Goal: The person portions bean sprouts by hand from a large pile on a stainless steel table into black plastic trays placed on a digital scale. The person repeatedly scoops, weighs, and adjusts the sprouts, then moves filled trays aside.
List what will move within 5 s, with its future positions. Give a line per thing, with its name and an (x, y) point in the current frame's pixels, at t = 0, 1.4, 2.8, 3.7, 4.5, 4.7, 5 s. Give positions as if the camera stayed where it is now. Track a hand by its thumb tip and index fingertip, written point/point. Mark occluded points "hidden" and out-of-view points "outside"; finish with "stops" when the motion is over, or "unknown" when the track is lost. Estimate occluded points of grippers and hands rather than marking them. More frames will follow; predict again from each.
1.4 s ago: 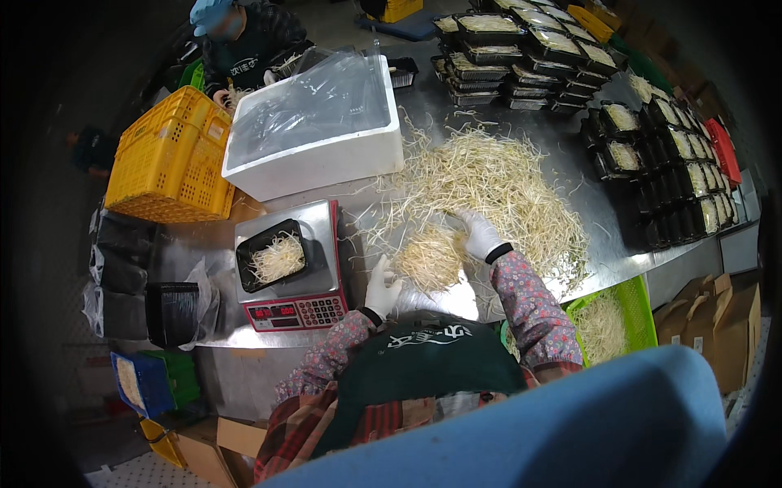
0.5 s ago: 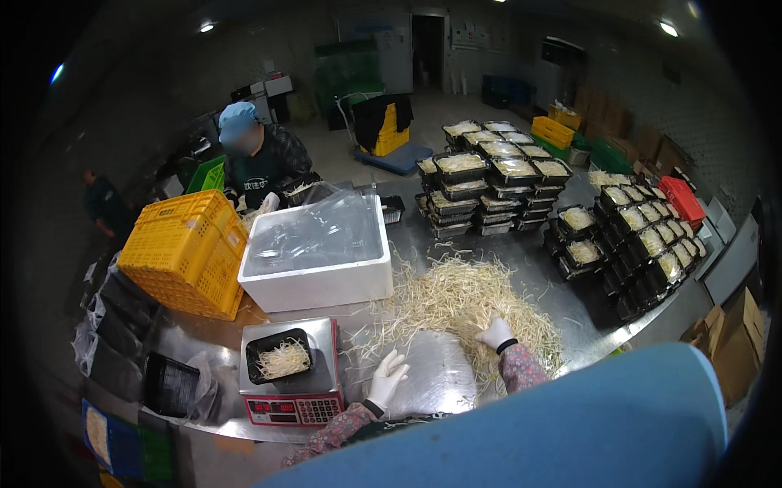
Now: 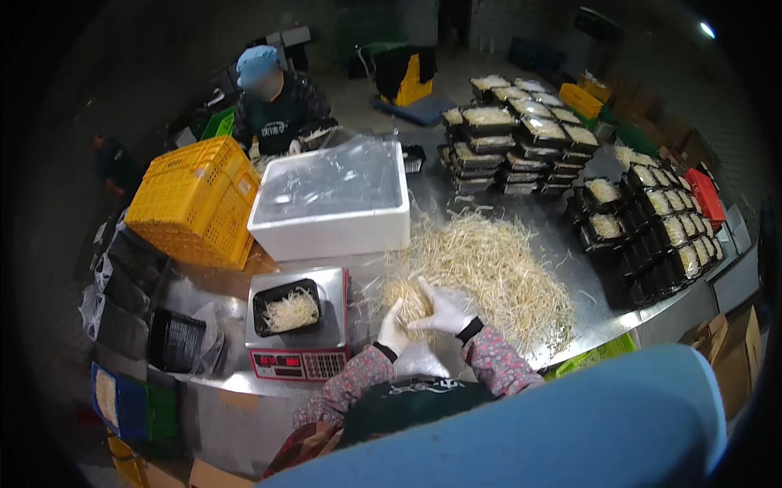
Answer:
large bundle of bean sprouts: (407, 301) (409, 311) (414, 312) (419, 313) (457, 312) (454, 312) (419, 301)
left hand: (400, 299)/(414, 294) (384, 311)/(402, 302) (387, 310)/(404, 302) (384, 305)/(408, 297) (402, 287)/(421, 281) (372, 309)/(394, 314) (303, 334)/(323, 339)
right hand: (409, 327)/(422, 277) (428, 305)/(436, 289) (432, 308)/(443, 290) (438, 314)/(437, 294) (488, 308)/(453, 292) (480, 310)/(448, 295) (427, 303)/(413, 296)

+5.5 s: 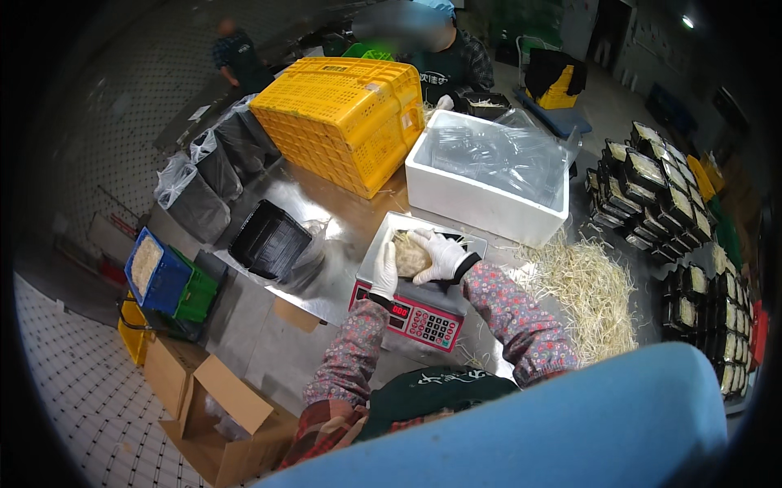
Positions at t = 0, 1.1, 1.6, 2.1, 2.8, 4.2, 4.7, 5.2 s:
large bundle of bean sprouts: (411, 255) (431, 263) (422, 264) (431, 267) (426, 269) (433, 269) (424, 265) (424, 265)
loose pile of bean sprouts: (586, 290) (586, 290) (586, 290) (586, 290) (586, 290) (590, 303) (589, 293) (601, 300)
left hand: (384, 243)/(388, 229) (419, 275)/(405, 229) (428, 285)/(414, 233) (426, 277)/(410, 230) (407, 275)/(408, 253) (434, 267)/(434, 245) (523, 350)/(542, 322) (540, 358)/(553, 329)
right hand: (420, 282)/(414, 231) (476, 233)/(478, 229) (425, 274)/(431, 245) (460, 252)/(461, 242) (449, 258)/(448, 261) (550, 306)/(567, 298) (592, 335)/(620, 322) (612, 347)/(619, 337)

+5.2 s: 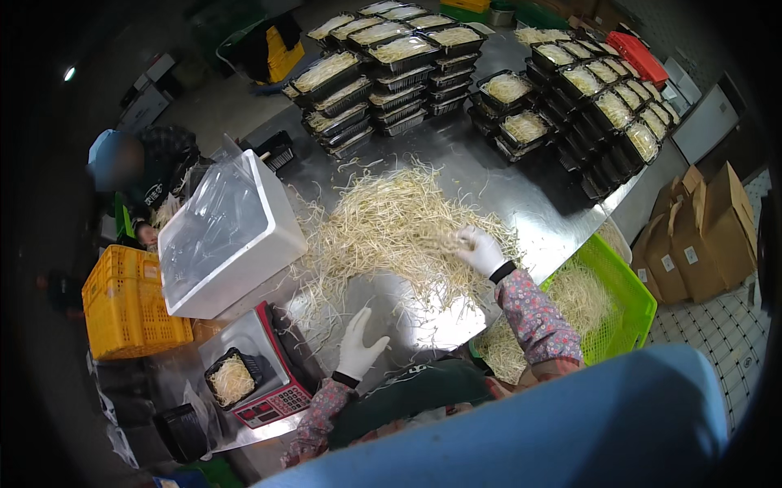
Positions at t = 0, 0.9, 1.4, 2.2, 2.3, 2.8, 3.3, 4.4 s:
loose pile of bean sprouts: (397, 229) (398, 221) (406, 223) (389, 219) (386, 222) (377, 219) (383, 216) (376, 224)
handful of bean sprouts: (457, 243) (564, 264) (577, 293) (577, 293) (577, 293) hidden hidden hidden
left hand: (387, 341)/(370, 309) (543, 276)/(554, 248) (438, 333)/(447, 292) (442, 265)/(449, 238) (438, 264)/(439, 235) (384, 294)/(377, 270) (370, 239)/(356, 214) (382, 291)/(380, 272)
right hand: (455, 253)/(454, 237) (576, 276)/(579, 248) (502, 293)/(517, 254) (473, 279)/(482, 236) (461, 284)/(473, 229) (473, 232)/(476, 221) (467, 235)/(468, 212) (420, 275)/(406, 257)

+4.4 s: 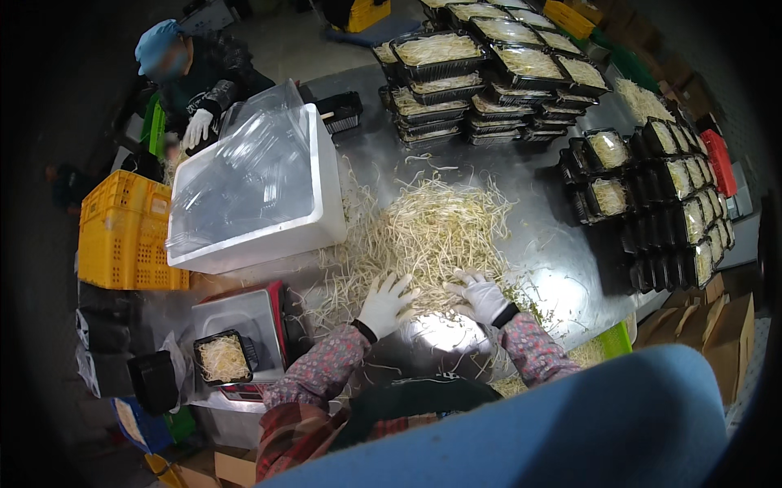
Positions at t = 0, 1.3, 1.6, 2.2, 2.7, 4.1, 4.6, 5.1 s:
loose pile of bean sprouts: (434, 244) (432, 289) (420, 293) (426, 284) (427, 281) (419, 292) (416, 296) (429, 303)
left hand: (413, 312)/(417, 291) (398, 358)/(407, 340) (381, 297)/(376, 279) (411, 329)/(403, 290) (392, 325)/(387, 289) (374, 362)/(361, 340) (378, 367)/(366, 343) (401, 350)/(414, 314)
right hand: (456, 308)/(448, 284) (451, 361)/(441, 335) (454, 280)/(455, 261) (455, 316)/(448, 281) (463, 319)/(457, 281) (431, 333)/(442, 289) (453, 334)/(455, 290) (467, 352)/(495, 301)

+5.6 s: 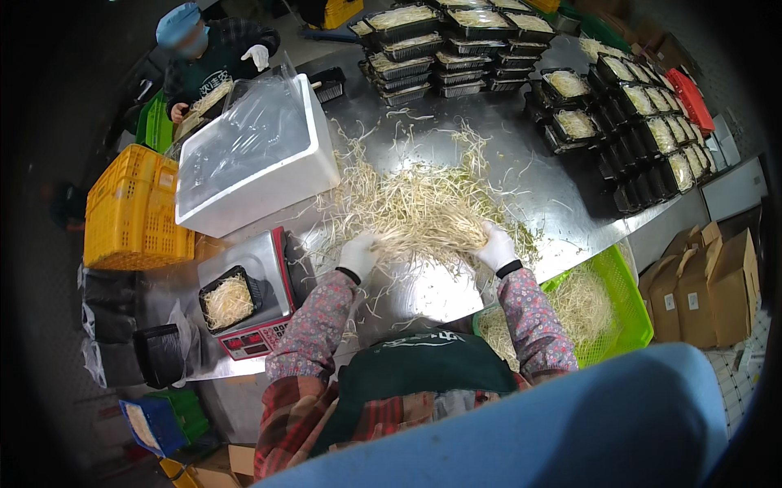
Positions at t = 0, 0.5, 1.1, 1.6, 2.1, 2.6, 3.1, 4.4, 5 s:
handful of bean sprouts: hidden hidden hidden hidden hidden hidden hidden (410, 256) (398, 269)
left hand: (383, 252)/(385, 240) (372, 271)/(363, 241) (384, 280)/(379, 237) (397, 231)/(396, 202) (407, 270)/(411, 246) (403, 208)/(401, 182) (386, 236)/(388, 204) (389, 286)/(388, 257) (396, 292)/(386, 260)
right hand: (462, 248)/(474, 223) (468, 249)/(471, 221) (520, 262)/(540, 230) (439, 216)/(436, 192) (444, 264)/(433, 239) (449, 201)/(444, 177) (444, 218)/(436, 200) (438, 255)/(436, 224) (407, 275)/(398, 248)

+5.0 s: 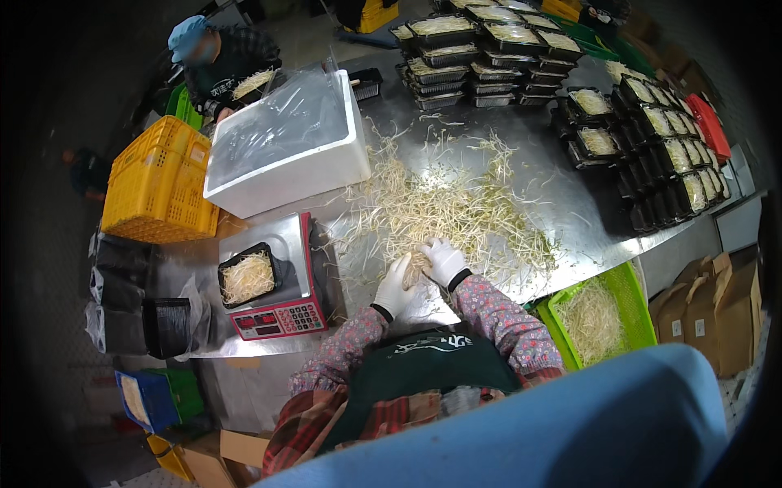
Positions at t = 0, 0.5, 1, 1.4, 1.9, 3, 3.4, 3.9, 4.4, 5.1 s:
loose pile of bean sprouts: (442, 213) (442, 213) (452, 209) (437, 220) (428, 209) (426, 214) (423, 216) (432, 215) (442, 224) (441, 231)
handful of bean sprouts: (417, 265) (603, 269) (594, 315) hidden hidden hidden hidden hidden hidden hidden
left hand: (413, 287)/(405, 254) (387, 278)/(362, 241) (450, 258)/(456, 254) (390, 278)/(379, 254) (388, 259)/(378, 239) (369, 209)/(350, 197) (358, 209)/(329, 206) (402, 226)/(391, 208) (411, 262)/(408, 239) (431, 273)/(421, 235)
right hand: (425, 272)/(418, 244) (593, 286)/(612, 265) (509, 262)/(514, 252) (475, 230)/(480, 211) (469, 243)/(465, 233) (448, 129)/(457, 116) (379, 131)/(377, 121) (441, 195)/(431, 187) (456, 265)/(449, 250) (454, 276)/(458, 233)

